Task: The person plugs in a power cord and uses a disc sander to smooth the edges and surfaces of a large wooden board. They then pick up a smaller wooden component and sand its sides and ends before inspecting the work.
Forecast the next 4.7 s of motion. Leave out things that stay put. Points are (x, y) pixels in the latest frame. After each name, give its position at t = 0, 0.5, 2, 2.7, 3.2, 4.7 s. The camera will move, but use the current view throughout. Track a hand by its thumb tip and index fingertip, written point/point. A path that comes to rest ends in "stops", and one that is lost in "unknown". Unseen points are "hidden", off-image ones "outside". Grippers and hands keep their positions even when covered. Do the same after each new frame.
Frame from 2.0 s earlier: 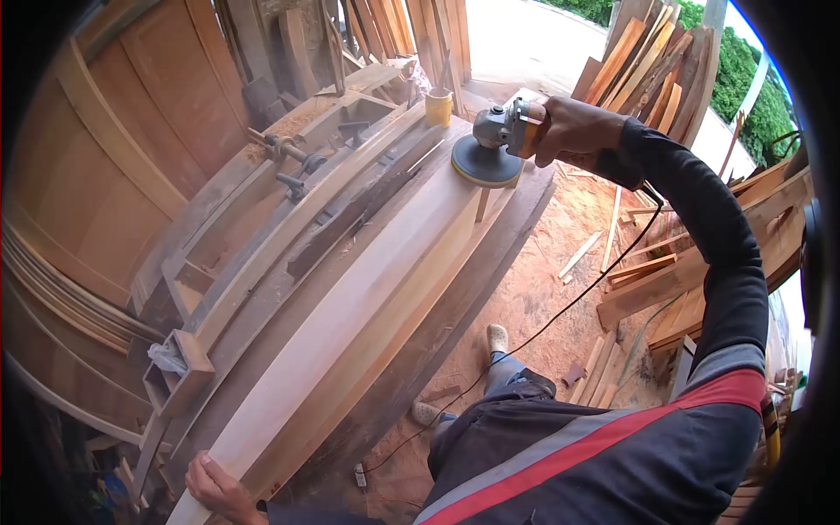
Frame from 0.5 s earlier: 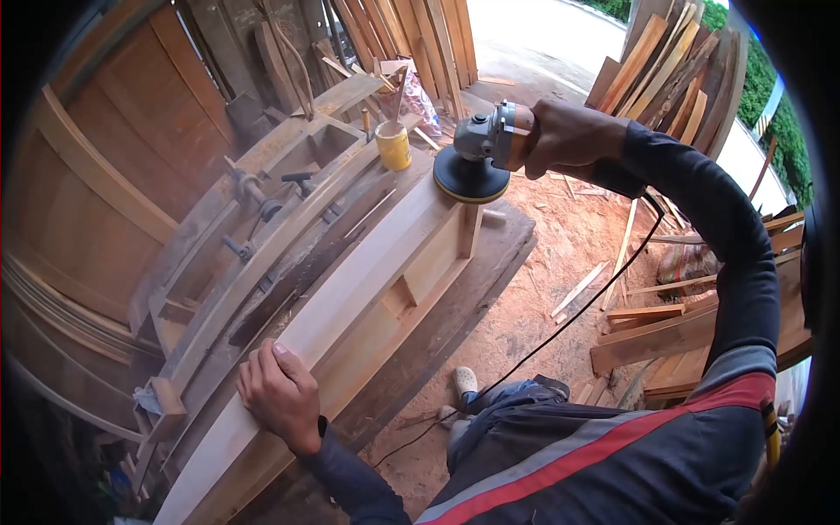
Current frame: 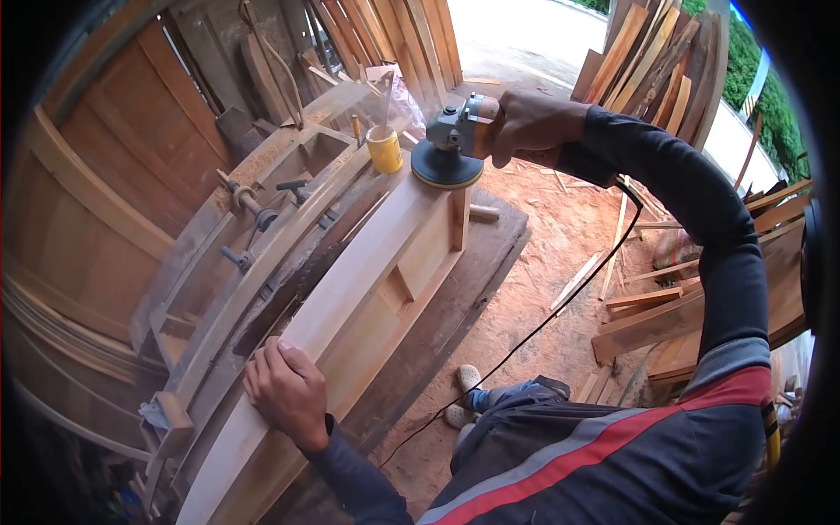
orange and grey disc sander: (478, 135) (398, 204) (466, 133) (592, 141) (608, 166) (568, 129)
large wooden door panel: (341, 331) (329, 350) (341, 352) (433, 231) (483, 207) (536, 109)
left hand: (283, 346)/(275, 339) (281, 347)/(273, 341) (282, 350)/(272, 340) (420, 164)/(394, 173) (460, 179)/(441, 185) (521, 92)/(510, 95)
right hand: (499, 163)/(490, 154) (440, 234)/(431, 211) (494, 157)/(480, 147) (593, 148)/(592, 152) (608, 169)/(607, 175) (577, 136)/(566, 137)

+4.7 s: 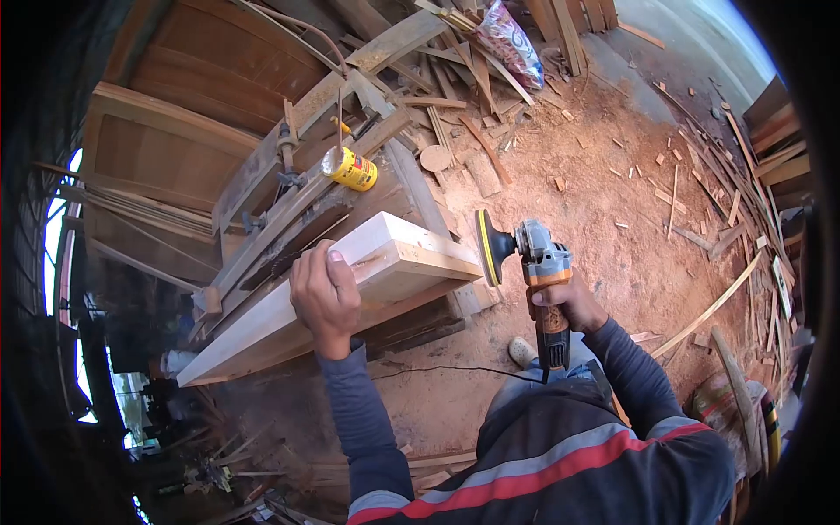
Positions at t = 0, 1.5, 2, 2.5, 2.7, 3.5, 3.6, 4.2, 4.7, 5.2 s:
orange and grey disc sander: (543, 269) (522, 251) (515, 245) (555, 207) (584, 209) (497, 251) (494, 246) (495, 245) (509, 259) (515, 267)
large wooden door panel: (335, 299) (357, 300) (352, 293) (375, 280) (379, 275) (304, 304) (298, 306) (303, 304) (348, 284) (367, 275)
left hand: (334, 256)/(334, 245) (326, 238)/(333, 253) (327, 235)/(329, 253) (323, 239)/(325, 255) stops
right hand: (536, 298)/(531, 280) (515, 271)/(513, 268) (509, 265)/(501, 262) (549, 228)/(544, 228) (576, 225)/(573, 224) (500, 283)/(491, 275) (496, 280)/(487, 270) (496, 279)/(488, 270) (509, 286)/(500, 274) (515, 288)/(509, 278)

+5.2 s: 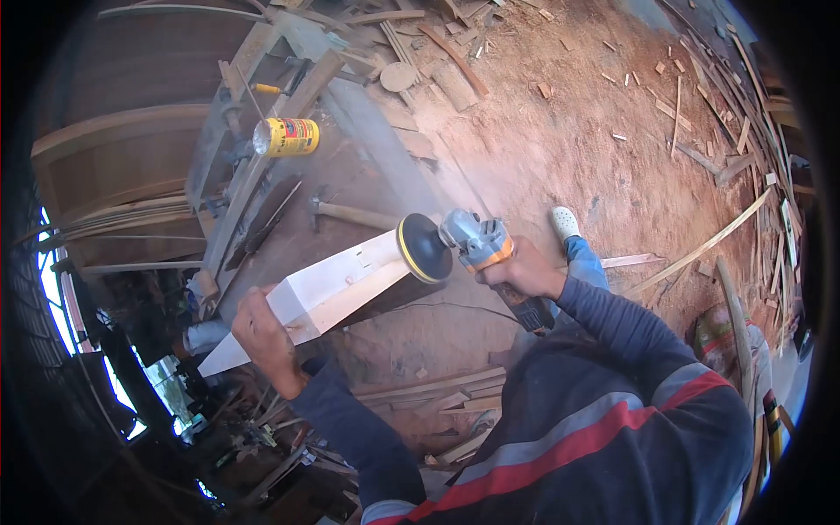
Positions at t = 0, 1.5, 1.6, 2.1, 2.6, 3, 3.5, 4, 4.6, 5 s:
orange and grey disc sander: (483, 249) (484, 230) (487, 231) (496, 226) (494, 227) (494, 227) (490, 223) (479, 232) (491, 236) (495, 238)
large wooden door panel: (308, 304) (334, 291) (336, 289) (341, 278) (340, 276) (341, 276) (338, 279) (336, 285) (336, 281) (340, 277)
right hand: (483, 278)/(477, 262) (487, 255)/(480, 245) (487, 255)/(480, 244) (494, 245)/(489, 240) (491, 246)/(490, 242) (490, 243)/(490, 243) (489, 243)/(487, 238) (479, 255)/(472, 240) (491, 259)/(485, 246) (495, 257)/(492, 248)

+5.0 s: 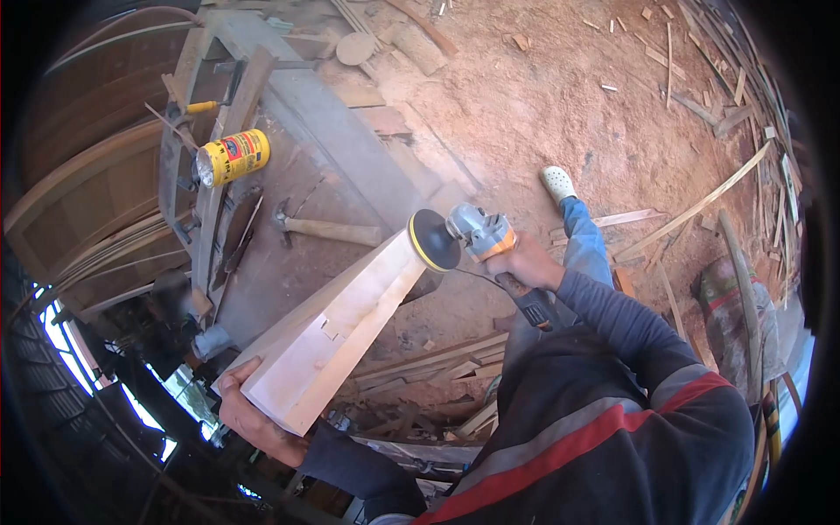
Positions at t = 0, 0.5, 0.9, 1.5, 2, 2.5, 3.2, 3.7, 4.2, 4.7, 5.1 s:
orange and grey disc sander: (487, 241) (489, 241) (446, 286) (415, 328) (482, 261) (491, 236) (428, 284) (486, 232) (408, 313) (442, 276) (485, 239)
large wooden door panel: (315, 336) (318, 324) (292, 329) (288, 322) (314, 329) (320, 321) (302, 331) (324, 329) (289, 326) (314, 325) (327, 333)
right hand: (489, 267)/(484, 253) (487, 268)/(484, 260) (453, 329)/(441, 305) (430, 374)/(405, 343) (485, 294)/(478, 273) (490, 263)/(487, 256) (438, 330)/(422, 297) (483, 259)/(482, 254) (420, 363)/(403, 330) (446, 322)/(434, 294) (484, 267)/(479, 254)

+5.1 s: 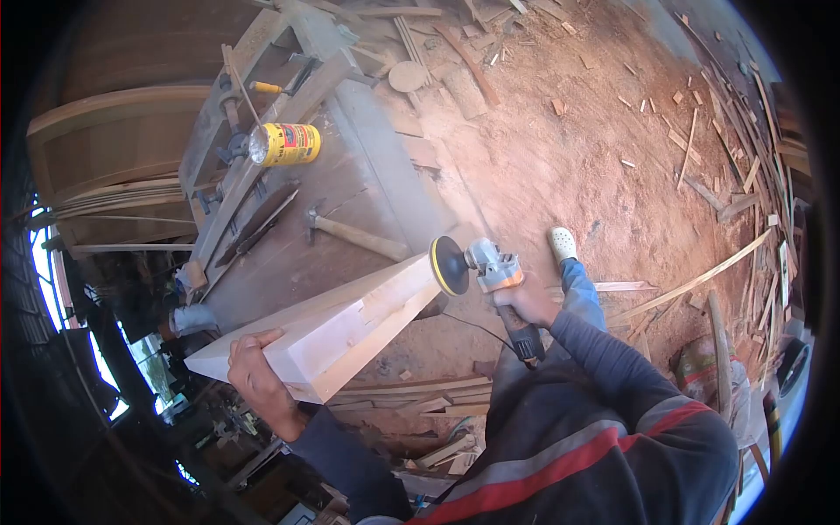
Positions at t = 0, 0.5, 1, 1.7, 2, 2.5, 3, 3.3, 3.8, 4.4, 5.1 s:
orange and grey disc sander: (497, 274) (475, 283) (498, 272) (444, 321) (445, 309) (500, 283) (562, 283) (556, 386) outside (234, 489) (209, 422)
large wooden door panel: (322, 335) (312, 338) (321, 335) (292, 317) (294, 304) (322, 315) (311, 269) (289, 251) (289, 251) (304, 252) (296, 264)
left hand: (248, 341)/(275, 338) (248, 341)/(275, 338) (248, 341)/(274, 337) (254, 343)/(274, 340) (259, 342)/(273, 341) (260, 344)/(275, 342) (229, 388)/(214, 374) (346, 423)/(340, 417) (275, 436)/(263, 433) (198, 360)/(200, 355) (197, 365)/(202, 358)
right hand: (493, 298)/(489, 287) (475, 313)/(469, 295) (494, 295)/(491, 288) (444, 366)/(434, 334) (444, 356)/(437, 326) (497, 305)/(491, 293) (555, 296)/(553, 285) (542, 390)/(543, 376) (326, 524)/(321, 510) (234, 474)/(230, 459) (224, 437)/(228, 423)

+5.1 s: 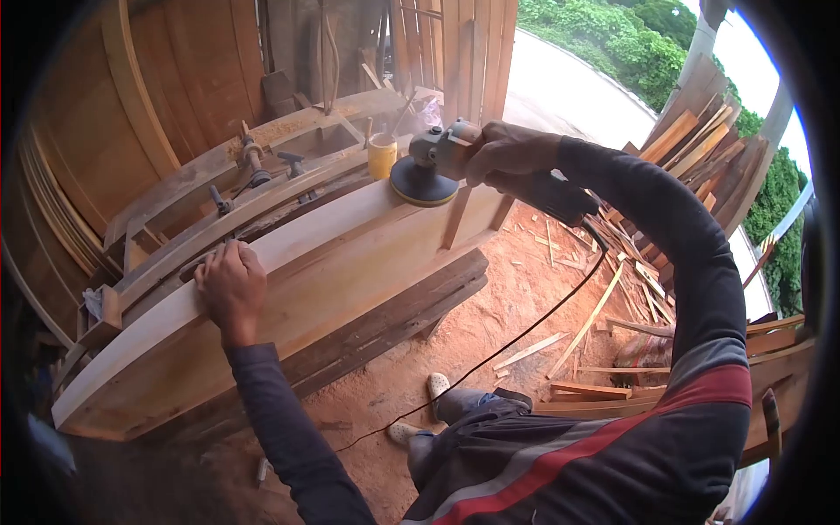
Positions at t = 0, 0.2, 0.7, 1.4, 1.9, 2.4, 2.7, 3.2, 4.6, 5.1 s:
orange and grey disc sander: (459, 155) (518, 146) (561, 135) (552, 129) (453, 143) (503, 135) (534, 130) (547, 122) (88, 342) (58, 373)
large wooden door panel: (308, 291) (318, 283) (333, 273) (334, 278) (316, 284) (323, 283) (328, 280) (318, 290) (209, 344) (200, 359)
left hand: (241, 246)/(241, 255) (241, 247)/(242, 254) (238, 247)/(237, 253) (239, 248)/(237, 251) (240, 248)/(240, 253) (243, 245)/(238, 249) (239, 248)/(238, 252) (225, 258)/(222, 256) (58, 404)/(49, 407) (62, 420)/(67, 409)
right hand: (476, 179)/(471, 177) (530, 166)/(528, 166) (560, 146)/(561, 150) (538, 138)/(540, 143) (467, 160)/(465, 163) (511, 152)/(510, 154) (542, 143)/(542, 145) (550, 142)/(548, 143) (97, 367)/(99, 350) (64, 393)/(64, 378)

